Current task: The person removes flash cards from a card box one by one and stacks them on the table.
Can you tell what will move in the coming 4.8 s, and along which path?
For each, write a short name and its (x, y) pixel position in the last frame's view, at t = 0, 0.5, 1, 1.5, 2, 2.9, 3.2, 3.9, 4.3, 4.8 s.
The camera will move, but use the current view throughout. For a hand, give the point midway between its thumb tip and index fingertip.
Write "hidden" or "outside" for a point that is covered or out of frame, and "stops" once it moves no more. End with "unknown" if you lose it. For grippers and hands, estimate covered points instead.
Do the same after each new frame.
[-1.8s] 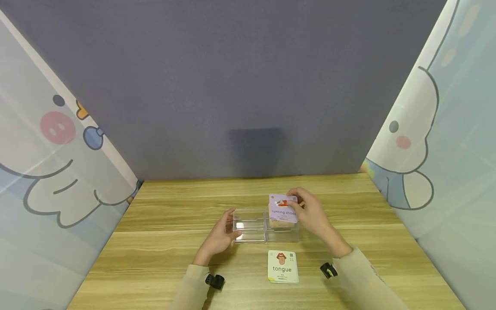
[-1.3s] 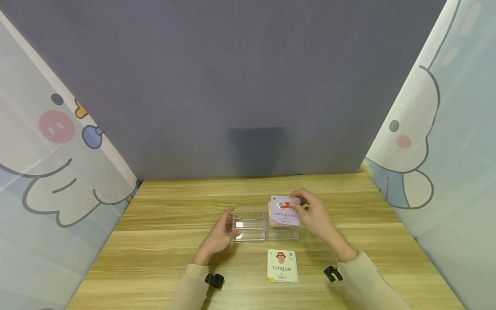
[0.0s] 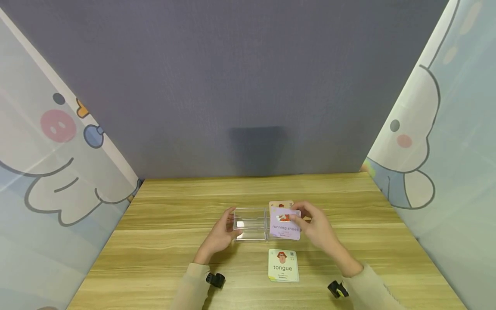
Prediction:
purple running shoes flash card: (285, 225) (285, 230) (286, 234) (286, 234) (286, 234) (285, 241) (286, 245) (284, 251) (284, 253) (283, 256)
right hand: (292, 218) (291, 225) (292, 228) (292, 229) (292, 229) (291, 237) (291, 241) (289, 247) (289, 249) (287, 252)

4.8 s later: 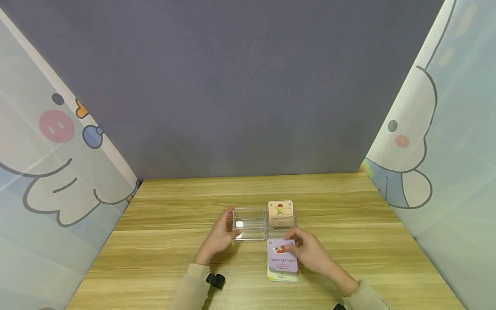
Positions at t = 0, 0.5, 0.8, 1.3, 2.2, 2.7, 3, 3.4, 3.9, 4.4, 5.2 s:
right hand: (286, 252) (285, 254) (284, 254) (285, 256) (286, 255) (287, 254) (287, 251) (288, 245) (290, 235) (289, 228) (292, 216)

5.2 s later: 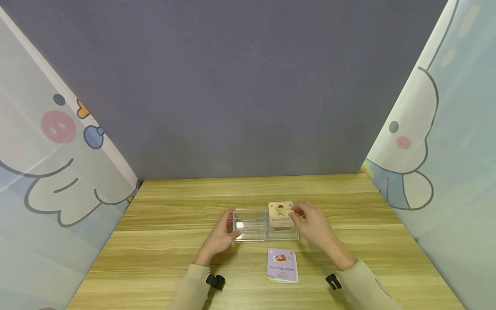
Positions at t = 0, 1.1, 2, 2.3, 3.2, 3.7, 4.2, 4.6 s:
right hand: (292, 218) (291, 206) (290, 202) (288, 203) (288, 209) stops

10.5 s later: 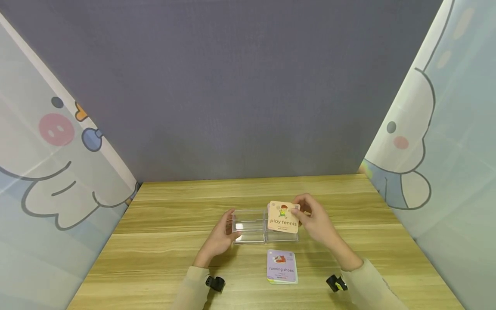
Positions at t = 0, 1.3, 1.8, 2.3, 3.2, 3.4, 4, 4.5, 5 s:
orange play tennis flash card: (284, 217) (284, 232) (285, 238) (285, 243) (283, 250) (283, 251) (282, 255) (281, 259) (281, 260)
right hand: (293, 211) (293, 226) (294, 232) (293, 238) (290, 245) (290, 246) (288, 250) (286, 253) (286, 255)

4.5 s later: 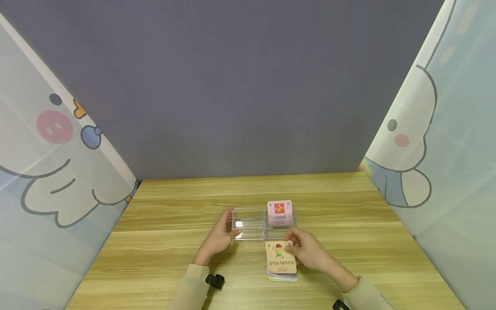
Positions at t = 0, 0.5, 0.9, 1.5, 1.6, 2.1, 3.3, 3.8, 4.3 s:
right hand: (286, 251) (286, 252) (286, 254) (286, 259) (287, 259) (287, 257) (288, 240) (290, 232) (291, 223)

